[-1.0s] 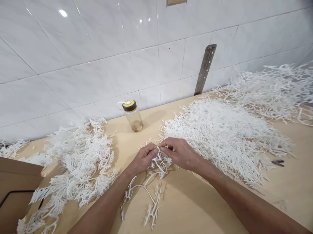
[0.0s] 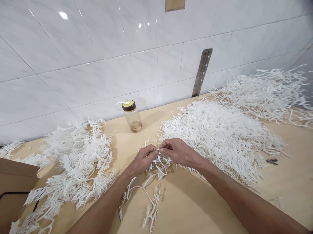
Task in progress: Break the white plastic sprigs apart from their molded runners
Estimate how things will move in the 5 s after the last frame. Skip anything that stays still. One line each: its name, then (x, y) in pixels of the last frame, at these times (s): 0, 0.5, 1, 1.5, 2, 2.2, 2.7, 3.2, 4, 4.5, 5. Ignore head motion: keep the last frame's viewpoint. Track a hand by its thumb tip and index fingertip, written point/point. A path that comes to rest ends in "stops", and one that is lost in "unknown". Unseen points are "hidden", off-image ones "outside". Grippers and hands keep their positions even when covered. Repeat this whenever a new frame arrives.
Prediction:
white plastic branched runner with sprigs: (148, 179) (148, 180) (147, 178) (148, 179) (147, 177) (147, 176) (151, 173) (151, 172) (154, 174) stops
left hand: (160, 151)/(156, 158) (159, 151)/(154, 158) (157, 148)/(156, 154) (158, 149)/(155, 155) (155, 145)/(156, 149) (154, 144)/(155, 147) (155, 147)/(156, 141) (153, 152)/(155, 142) (157, 147)/(152, 144) (158, 149)/(153, 147) (158, 148)/(155, 150)
right hand: (161, 150)/(160, 153) (164, 144)/(163, 148) (160, 147)/(156, 147) (161, 149)/(161, 154) (171, 133)/(171, 134) (158, 150)/(159, 150) (160, 146)/(160, 149) (161, 142)/(165, 146) (161, 147)/(160, 147) (162, 145)/(162, 146) (162, 144)/(162, 146)

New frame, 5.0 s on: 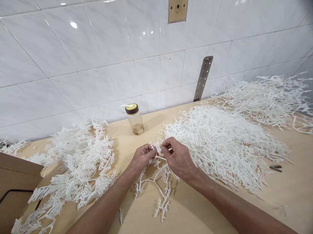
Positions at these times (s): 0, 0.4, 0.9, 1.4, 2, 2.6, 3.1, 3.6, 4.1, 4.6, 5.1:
white plastic branched runner with sprigs: (156, 175) (156, 175) (157, 175) (156, 177) (157, 178) (157, 179) (157, 179) (158, 179) (155, 181) (157, 182) (157, 176)
left hand: (160, 150)/(156, 153) (158, 147)/(154, 156) (159, 149)/(156, 152) (156, 147)/(153, 152) (158, 149)/(155, 155) (157, 148)/(154, 155) (157, 149)/(155, 155) (159, 148)/(156, 155) (156, 149)/(154, 155) (155, 148)/(154, 155) (155, 146)/(153, 152)
right hand: (164, 147)/(163, 148) (164, 148)/(163, 149) (163, 148)/(162, 149) (158, 152)/(157, 153) (160, 153)/(161, 155) (159, 153)/(161, 156) (158, 153)/(160, 157) (161, 152)/(161, 155) (159, 155)/(157, 158) (159, 154)/(159, 158) (166, 144)/(168, 146)

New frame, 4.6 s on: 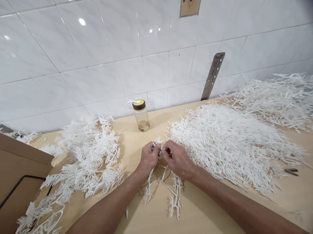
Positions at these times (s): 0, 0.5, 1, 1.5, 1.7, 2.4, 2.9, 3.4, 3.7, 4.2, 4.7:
white plastic branched runner with sprigs: (163, 177) (163, 171) (166, 171) (165, 173) (166, 173) (168, 173) (169, 174) (173, 175) (172, 174) (174, 174) (178, 177)
right hand: (166, 150)/(166, 153) (173, 141)/(175, 142) (175, 137)/(175, 136) (164, 148)/(167, 151) (164, 149)/(166, 149) (169, 147)/(167, 150) (168, 149)/(166, 152) (176, 137)/(176, 139) (178, 134)/(179, 128) (167, 145)/(167, 147) (168, 146)/(167, 149)

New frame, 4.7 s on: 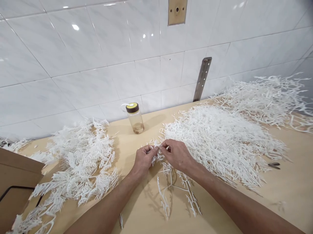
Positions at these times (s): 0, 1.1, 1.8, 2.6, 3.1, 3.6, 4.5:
right hand: (162, 148)/(161, 151) (167, 144)/(168, 146) (163, 145)/(163, 146) (162, 147)/(161, 150) (162, 147)/(161, 151) (167, 142)/(169, 145) (160, 148)/(162, 151)

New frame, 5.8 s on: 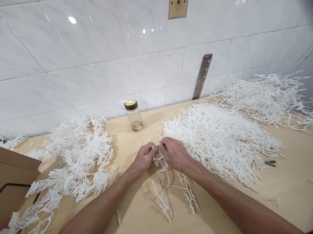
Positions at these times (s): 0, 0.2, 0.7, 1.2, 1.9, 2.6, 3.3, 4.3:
white plastic branched runner with sprigs: (170, 178) (172, 179) (168, 178) (169, 179) (167, 177) (160, 172) (159, 171) (157, 168)
left hand: (161, 148)/(156, 155) (162, 149)/(158, 155) (160, 147)/(160, 153) (160, 147)/(159, 154) (157, 144)/(157, 146) (155, 143)/(153, 141) (154, 143)/(154, 143) (159, 154)/(161, 146)
right hand: (162, 144)/(162, 148) (170, 140)/(168, 143) (161, 144)/(160, 146) (163, 144)/(161, 149) (175, 127)/(176, 125) (160, 147)/(161, 148) (161, 149)/(163, 146) (163, 144)/(164, 145)

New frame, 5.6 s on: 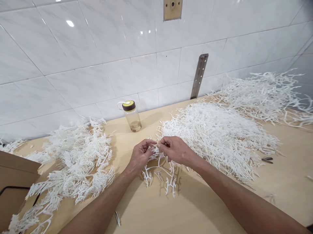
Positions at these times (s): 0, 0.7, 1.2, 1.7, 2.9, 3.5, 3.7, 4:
white plastic branched runner with sprigs: (159, 165) (164, 167) (164, 169) (156, 170) (160, 172) (164, 172) (162, 171) (161, 172)
left hand: (158, 149)/(157, 144) (159, 151)/(157, 153) (159, 152)/(158, 153) (157, 150)/(154, 153) (158, 151)/(155, 156) (158, 151)/(160, 153) (157, 152)/(161, 154) (155, 153)/(157, 158)

